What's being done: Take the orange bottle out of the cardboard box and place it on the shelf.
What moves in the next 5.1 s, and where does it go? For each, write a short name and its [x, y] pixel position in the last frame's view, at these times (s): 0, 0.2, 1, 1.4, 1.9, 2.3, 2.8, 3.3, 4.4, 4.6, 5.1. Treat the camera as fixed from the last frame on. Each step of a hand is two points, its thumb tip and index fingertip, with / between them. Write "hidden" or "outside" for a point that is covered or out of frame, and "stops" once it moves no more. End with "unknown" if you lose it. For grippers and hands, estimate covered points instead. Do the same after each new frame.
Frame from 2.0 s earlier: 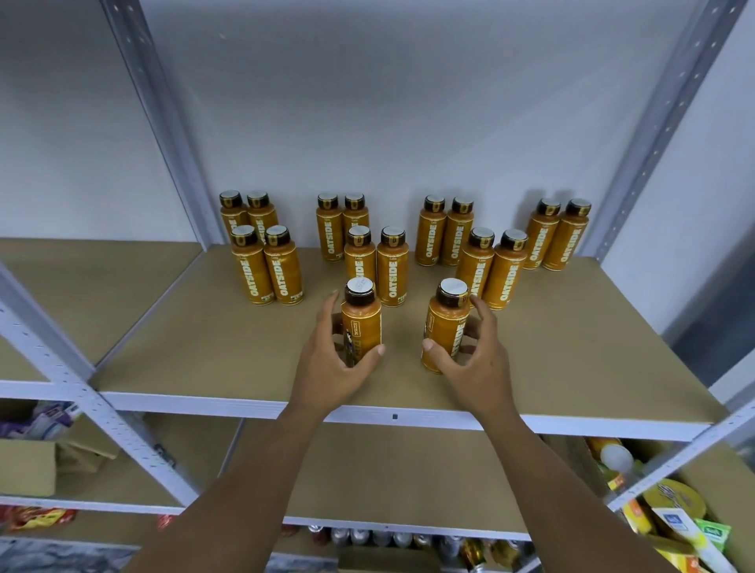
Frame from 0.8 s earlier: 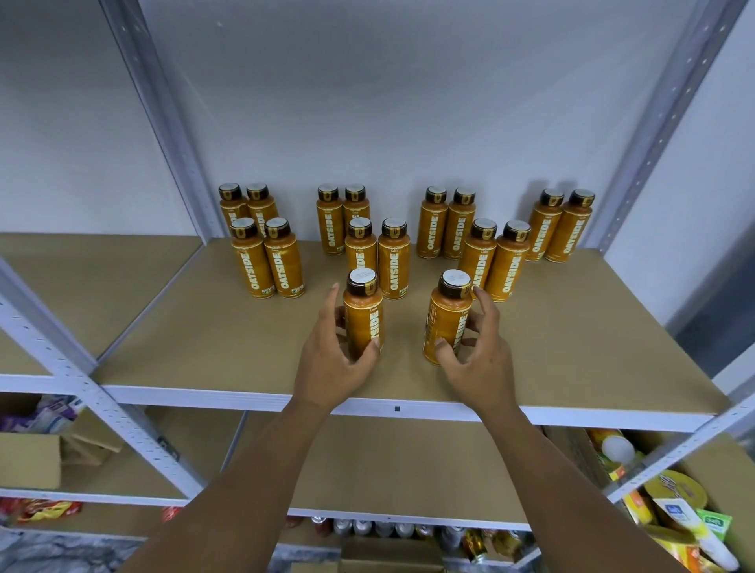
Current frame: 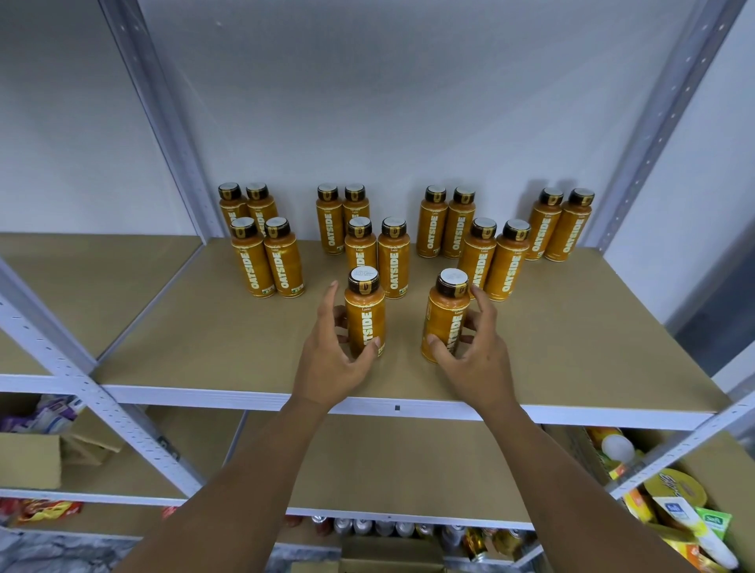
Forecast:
orange Oatside bottle: [366, 311] [366, 311] [376, 316] [380, 320] [379, 322] [383, 321] [481, 311] [578, 287] [590, 265] stops
orange Oatside bottle: [446, 314] [444, 315] [427, 320] [421, 323] [422, 324] [424, 323] [520, 317] [614, 293] [619, 269] stops
left hand: [378, 339]/[331, 283] [377, 340]/[332, 283] [384, 347]/[354, 285] [389, 350]/[358, 287] [386, 323]/[370, 259] [388, 324]/[380, 267] [489, 312]/[485, 257] [588, 287]/[586, 237] [599, 264]/[593, 221] stops
right hand: [429, 337]/[475, 286] [426, 337]/[478, 284] [416, 347]/[450, 293] [409, 348]/[444, 294] [411, 324]/[434, 261] [414, 325]/[432, 269] [513, 316]/[535, 263] [611, 292]/[633, 247] [621, 268]/[636, 227] stops

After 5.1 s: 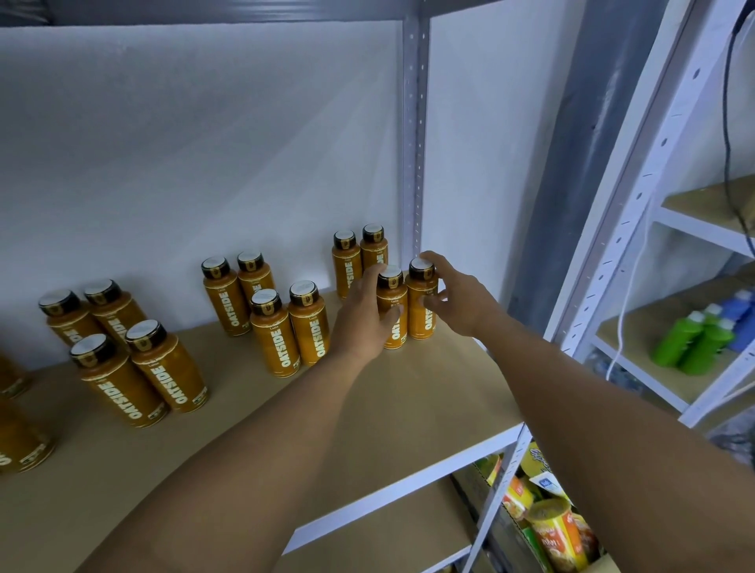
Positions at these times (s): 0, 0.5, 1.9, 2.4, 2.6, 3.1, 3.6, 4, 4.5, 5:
left hand: [401, 304]/[383, 261] [406, 329]/[359, 273] outside outside outside outside outside outside outside outside
right hand: [422, 299]/[423, 254] [417, 312]/[450, 255] outside outside outside outside outside outside outside outside

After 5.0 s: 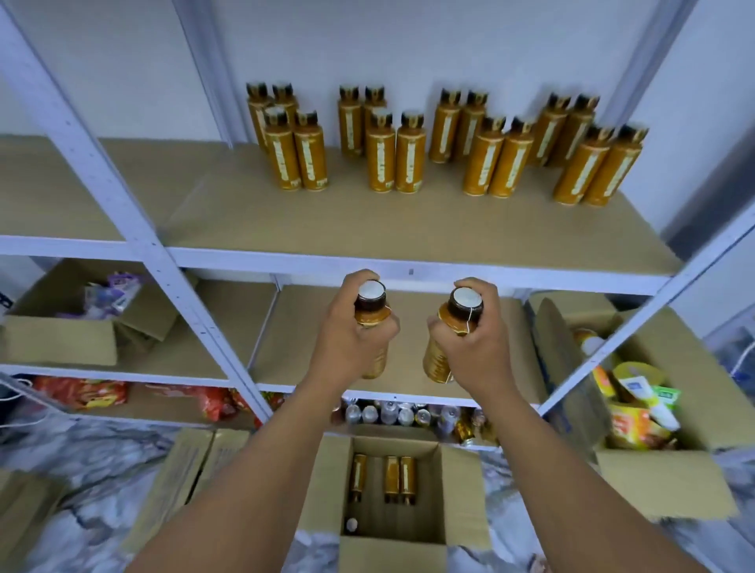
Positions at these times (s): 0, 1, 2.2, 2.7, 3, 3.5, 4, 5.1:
orange Oatside bottle: [372, 328] [325, 201] [309, 181] [310, 182] [308, 182] stops
orange Oatside bottle: [452, 334] [410, 199] [374, 182] stops
left hand: [392, 319]/[384, 287] [346, 188]/[328, 144] [333, 192]/[281, 140] [331, 204]/[281, 157] [325, 205]/[281, 158] [321, 206]/[276, 157] [319, 204]/[272, 156] [318, 206]/[268, 153]
right hand: [433, 323]/[454, 294] [391, 190]/[405, 145] [352, 190]/[391, 137] [364, 202]/[397, 155] [363, 202]/[394, 156] [366, 206]/[397, 158] [365, 206]/[395, 156] [358, 199]/[396, 155]

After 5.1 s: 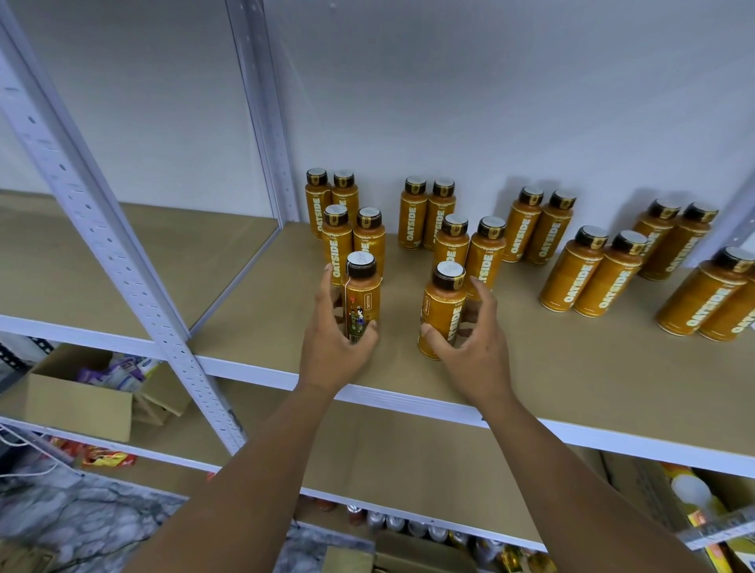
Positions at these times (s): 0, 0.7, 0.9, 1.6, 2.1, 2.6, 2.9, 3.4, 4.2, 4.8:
orange Oatside bottle: [362, 297] [361, 296] [362, 295] [367, 297] [385, 306] [387, 307] [384, 307] [336, 303] [305, 306] [303, 308]
orange Oatside bottle: [442, 310] [441, 309] [441, 309] [439, 310] [427, 313] [427, 314] [424, 313] [376, 306] [345, 309] [344, 311]
left hand: [374, 324]/[325, 265] [379, 323]/[326, 263] [381, 321]/[323, 263] [379, 324]/[331, 264] [394, 336]/[354, 265] [390, 317]/[372, 244] [387, 314]/[381, 252] [340, 309]/[335, 248] [307, 311]/[301, 251] [306, 312]/[300, 254]
right hand: [425, 325]/[475, 277] [423, 327]/[472, 276] [426, 327]/[471, 278] [425, 329]/[469, 278] [416, 335]/[451, 284] [420, 317]/[461, 252] [414, 311]/[436, 256] [364, 305]/[383, 252] [330, 309]/[351, 255] [331, 311]/[352, 257]

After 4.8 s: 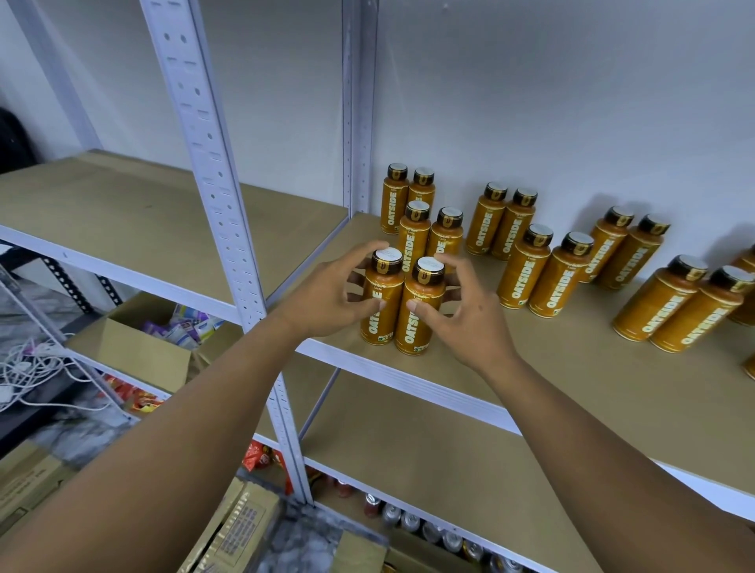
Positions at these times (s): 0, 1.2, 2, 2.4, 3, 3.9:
left hand: [386, 299]/[388, 243] [384, 301]/[384, 243] [384, 301]/[386, 243] [383, 302]/[383, 242] [383, 303]/[380, 239] [403, 437]/[383, 391]
right hand: [411, 302]/[438, 253] [410, 303]/[436, 252] [409, 304]/[436, 252] [409, 306]/[437, 251] [408, 306]/[441, 249] [451, 443]/[461, 390]

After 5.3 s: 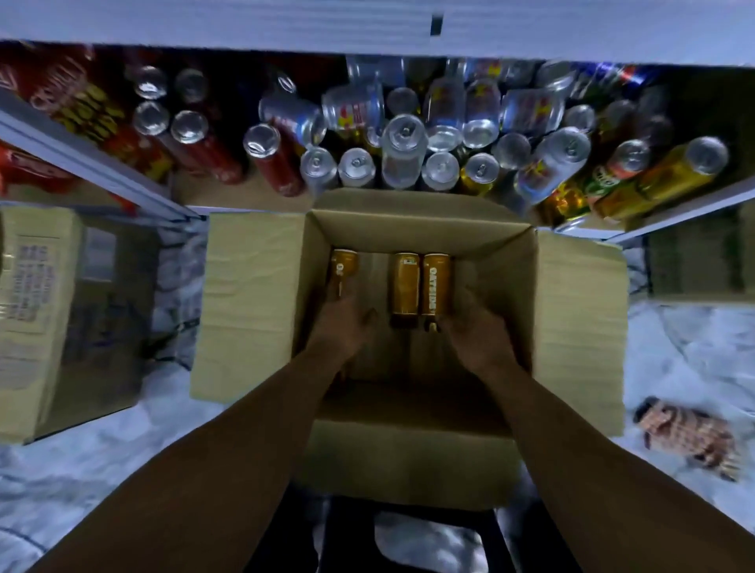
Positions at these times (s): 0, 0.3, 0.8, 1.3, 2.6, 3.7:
orange Oatside bottle: [342, 274] [360, 278] [375, 286] hidden hidden hidden
orange Oatside bottle: [436, 289] [436, 283] [453, 287] hidden hidden hidden
left hand: [374, 313]/[356, 265] [372, 300]/[344, 263] [380, 301]/[359, 292] unknown
right hand: [439, 314]/[459, 285] [426, 307]/[457, 282] [447, 309]/[484, 282] unknown

